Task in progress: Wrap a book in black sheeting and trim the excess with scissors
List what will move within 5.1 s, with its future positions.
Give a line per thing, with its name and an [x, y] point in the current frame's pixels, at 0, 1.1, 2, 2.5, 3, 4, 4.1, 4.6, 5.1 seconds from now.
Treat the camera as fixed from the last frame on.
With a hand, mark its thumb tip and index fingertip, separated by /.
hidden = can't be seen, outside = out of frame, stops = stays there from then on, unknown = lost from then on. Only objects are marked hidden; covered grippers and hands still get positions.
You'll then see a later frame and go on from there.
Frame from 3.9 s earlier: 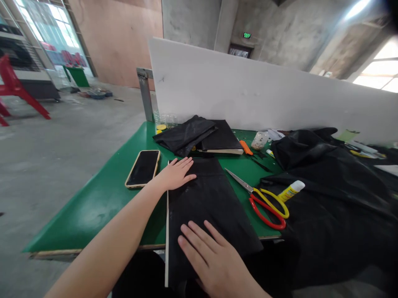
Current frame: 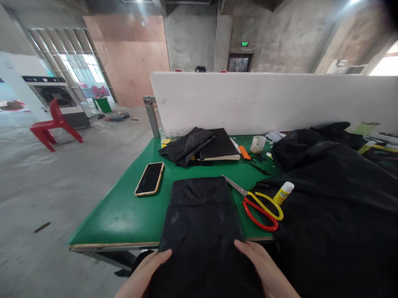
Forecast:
book covered in black sheeting: [203, 236] [203, 183] [205, 189] [210, 189] [212, 191] [210, 191] stops
right hand: [237, 238]/[229, 239] [235, 201]/[228, 189] [338, 102]/[293, 92] [239, 105]/[232, 123] [226, 110]/[212, 120] [214, 123]/[223, 135] [213, 122]/[222, 134] [214, 129]/[205, 131] unknown

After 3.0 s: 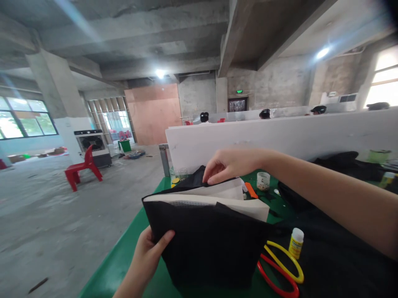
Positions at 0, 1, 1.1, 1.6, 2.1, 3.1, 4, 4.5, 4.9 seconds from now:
book covered in black sheeting: [210, 243] [209, 242] [209, 242] [208, 242] [211, 242] [207, 239] [207, 238] [208, 236] [208, 235]
left hand: [171, 230]/[172, 223] [171, 230]/[172, 222] [171, 230]/[172, 222] [171, 229]/[171, 220] [171, 229]/[172, 222] [173, 226]/[172, 218] [175, 221]/[173, 213] stops
right hand: [211, 183]/[205, 185] [206, 187]/[214, 193] [206, 186]/[214, 193] [206, 193]/[202, 191] unknown

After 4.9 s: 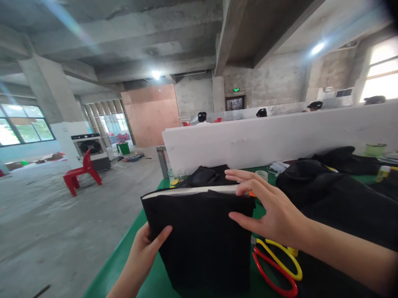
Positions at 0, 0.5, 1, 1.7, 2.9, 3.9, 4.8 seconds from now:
book covered in black sheeting: [203, 238] [203, 242] [201, 243] [202, 242] [197, 243] [196, 243] [198, 240]
left hand: [171, 226]/[171, 217] [170, 227]/[170, 218] [169, 228]/[170, 220] [170, 227]/[169, 218] [165, 229]/[168, 221] [166, 209]/[165, 201] [165, 199]/[165, 197]
right hand: [234, 212]/[239, 200] [231, 208]/[229, 207] [223, 201]/[224, 212] [222, 198]/[226, 199] [181, 192]/[185, 192] [170, 196]/[173, 192] [196, 191]/[193, 186]

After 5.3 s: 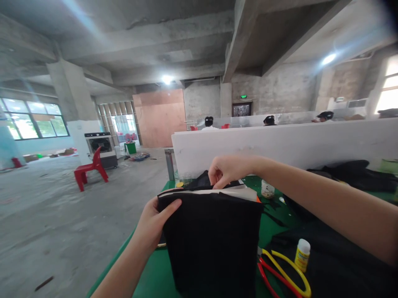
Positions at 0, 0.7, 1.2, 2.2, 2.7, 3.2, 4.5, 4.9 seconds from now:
left hand: [182, 199]/[180, 190] [180, 199]/[179, 195] [184, 199]/[181, 191] [214, 188]/[220, 190] [211, 190]/[213, 191] [199, 189]/[200, 191] [168, 182]/[175, 177] [172, 218]/[175, 187]
right hand: [216, 192]/[218, 190] [216, 193]/[218, 190] [224, 209]/[230, 198] [225, 201]/[230, 200] [225, 199]/[230, 200] [225, 200]/[226, 200] [223, 200]/[226, 199] [223, 204]/[222, 196]

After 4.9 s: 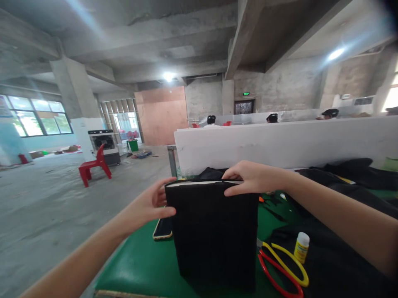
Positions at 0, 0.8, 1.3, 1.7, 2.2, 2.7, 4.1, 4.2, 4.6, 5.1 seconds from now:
book covered in black sheeting: [215, 233] [213, 231] [212, 247] [217, 288] [216, 261] [217, 263] [219, 274] [210, 272] [205, 276] [208, 275]
left hand: [177, 207]/[180, 180] [191, 243]/[190, 232] [189, 248]/[188, 245] [189, 271]/[198, 278] outside/[216, 281] outside/[247, 290] [193, 257]/[190, 251] [164, 261]/[160, 259] outside outside
right hand: [226, 195]/[224, 188] [239, 237]/[234, 217] [233, 231]/[231, 229] [231, 252]/[237, 255] [254, 244]/[257, 242] outside outside outside [264, 281]/outside unknown

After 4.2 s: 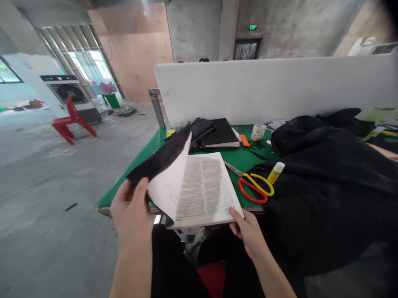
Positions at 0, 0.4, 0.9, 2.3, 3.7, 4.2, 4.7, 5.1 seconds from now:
book covered in black sheeting: [194, 187] [190, 191] [194, 193] [198, 192] [189, 195] stops
left hand: [147, 179]/[144, 178] [128, 224]/[125, 222] [133, 237]/[139, 229] [130, 232]/[134, 233] [140, 163]/[142, 165] [141, 162]/[143, 163] [142, 162]/[145, 164] [143, 163]/[146, 165]
right hand: [229, 206]/[228, 215] [241, 191]/[245, 205] unknown

